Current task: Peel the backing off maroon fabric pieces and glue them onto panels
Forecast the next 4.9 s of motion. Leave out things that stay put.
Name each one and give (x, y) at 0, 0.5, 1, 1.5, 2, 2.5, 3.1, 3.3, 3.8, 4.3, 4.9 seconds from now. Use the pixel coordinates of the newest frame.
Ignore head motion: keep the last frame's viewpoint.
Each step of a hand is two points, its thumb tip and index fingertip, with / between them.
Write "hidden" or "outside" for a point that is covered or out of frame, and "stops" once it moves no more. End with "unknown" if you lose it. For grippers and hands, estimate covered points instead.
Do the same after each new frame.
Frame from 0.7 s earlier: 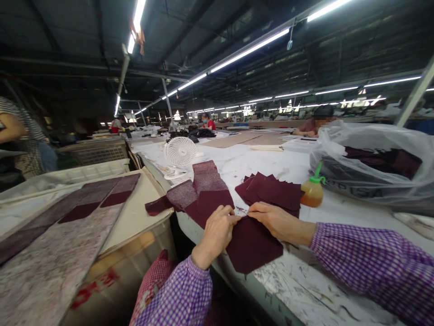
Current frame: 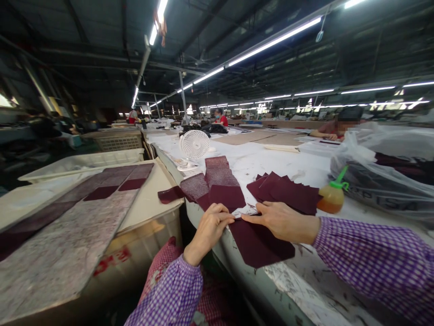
maroon fabric piece: (261, 243) (261, 241) (290, 201) (286, 204) (291, 192) stops
maroon fabric piece: (224, 197) (224, 197) (229, 197) (231, 197) (221, 194) (199, 198) (263, 241) (265, 241) (267, 241) (266, 240) (262, 240)
left hand: (234, 219)/(238, 220) (217, 204)/(221, 202) (234, 201)/(234, 203) (228, 199)/(232, 199) (213, 186)/(213, 185) (201, 195)/(198, 196) (244, 212)/(246, 204) (251, 213)/(256, 212) (252, 213)/(258, 214) (251, 215)/(257, 218) (236, 216)/(243, 219)
right hand: (265, 220)/(242, 217) (251, 220)/(239, 210) (285, 182)/(281, 181) (269, 187)/(260, 184) (231, 196)/(231, 194) (233, 187)/(230, 191) (263, 221)/(252, 203) (267, 215)/(258, 202) (270, 208)/(265, 209) (269, 214)/(265, 214) (273, 218)/(258, 218)

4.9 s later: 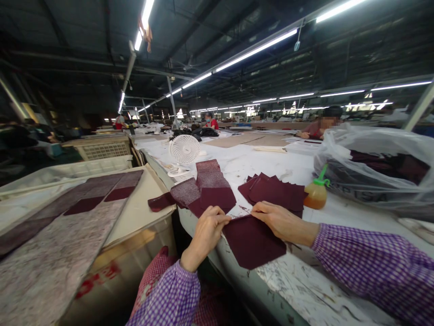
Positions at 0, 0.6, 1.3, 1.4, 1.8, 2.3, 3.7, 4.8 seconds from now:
maroon fabric piece: (253, 242) (248, 238) (251, 242) (250, 242) (250, 243) (250, 245) (278, 193) (278, 193)
maroon fabric piece: (214, 200) (214, 200) (214, 200) (214, 200) (214, 200) (214, 200) (218, 203) (237, 222)
left hand: (228, 219)/(234, 222) (222, 219)/(227, 224) (224, 222)/(229, 225) (224, 222)/(229, 225) (218, 221)/(223, 222) (207, 216)/(212, 219) (216, 197)/(216, 200) (243, 237)/(243, 241)
right hand: (263, 219)/(250, 220) (259, 206)/(243, 204) (257, 219)/(242, 219) (255, 221)/(238, 219) (250, 221)/(229, 219) (241, 221)/(218, 222) (237, 189)/(234, 194) (239, 215)/(233, 199)

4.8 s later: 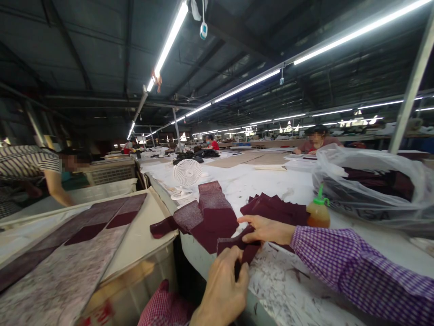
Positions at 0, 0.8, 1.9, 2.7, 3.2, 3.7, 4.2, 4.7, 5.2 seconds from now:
maroon fabric piece: (239, 246) (262, 276) (261, 276) (257, 275) (254, 277) (255, 274) (277, 226) (277, 213) (277, 213)
maroon fabric piece: (216, 225) (216, 225) (216, 225) (216, 225) (216, 225) (216, 225) (219, 227) (217, 227) (172, 215)
left hand: (246, 264)/(246, 268) (246, 243)/(252, 242) (246, 243)/(254, 249) (229, 248)/(235, 253) (222, 250)/(226, 256) (225, 230)/(225, 224) (228, 225)/(227, 225) (216, 219)/(219, 221) (165, 206)/(163, 207)
right hand: (241, 239)/(235, 222) (261, 239)/(249, 227) (268, 239)/(261, 239) (263, 248)/(243, 247) (250, 248)/(225, 252) (246, 248)/(246, 245) (265, 207)/(257, 202) (239, 211)/(233, 214) (222, 219)/(220, 215)

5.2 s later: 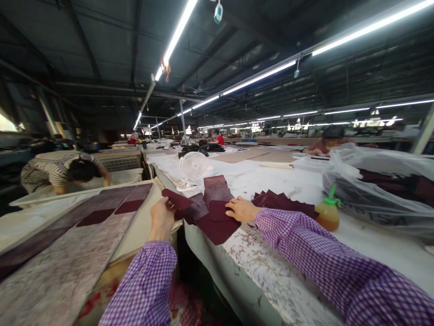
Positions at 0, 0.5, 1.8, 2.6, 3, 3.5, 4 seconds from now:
maroon fabric piece: (180, 205) (244, 235) (272, 269) (269, 270) (267, 268) (262, 268) (260, 269)
left hand: (173, 196)/(170, 197) (238, 248)/(240, 252) (250, 238)/(259, 237) (245, 237)/(256, 240) (246, 237)/(256, 240) (235, 242)/(241, 246) (228, 242)/(232, 249)
right hand: (227, 213)/(225, 208) (240, 214)/(238, 217) (267, 228)/(261, 230) (269, 239)/(262, 238) (270, 237)/(256, 237) (270, 241)/(249, 239) (265, 240)/(241, 240)

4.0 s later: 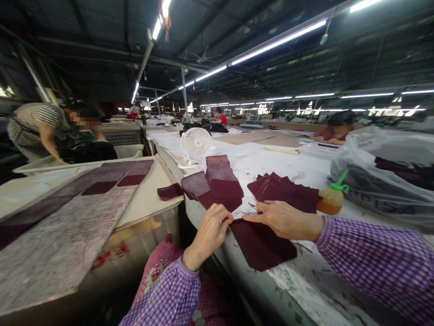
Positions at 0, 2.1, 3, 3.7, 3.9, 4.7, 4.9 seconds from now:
maroon fabric piece: (262, 244) (293, 192) stops
maroon fabric piece: (225, 192) (186, 165) (261, 244) stops
left hand: (230, 218)/(233, 224) (184, 167)/(185, 169) (248, 205)/(249, 213) (250, 214)/(257, 215) (251, 214)/(258, 215) (249, 215)/(257, 220) (238, 217)/(243, 222)

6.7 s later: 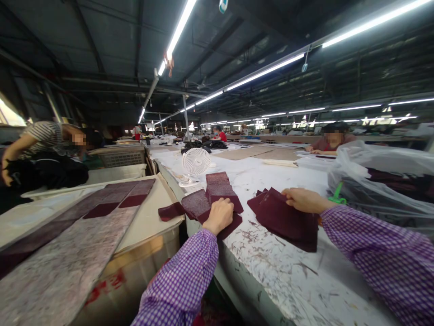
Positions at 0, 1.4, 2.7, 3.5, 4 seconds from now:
maroon fabric piece: (286, 220) (294, 211) stops
maroon fabric piece: (229, 210) (223, 201) (247, 243) (249, 226) (226, 226)
left hand: (232, 210)/(233, 212) (213, 196)/(215, 196) (228, 225)/(223, 216) (244, 237)/(239, 232) (244, 239)/(246, 237)
right hand: (287, 199)/(281, 198) (230, 203)/(230, 203) (250, 232)/(261, 239) (250, 224)/(255, 229) (245, 234)/(248, 238)

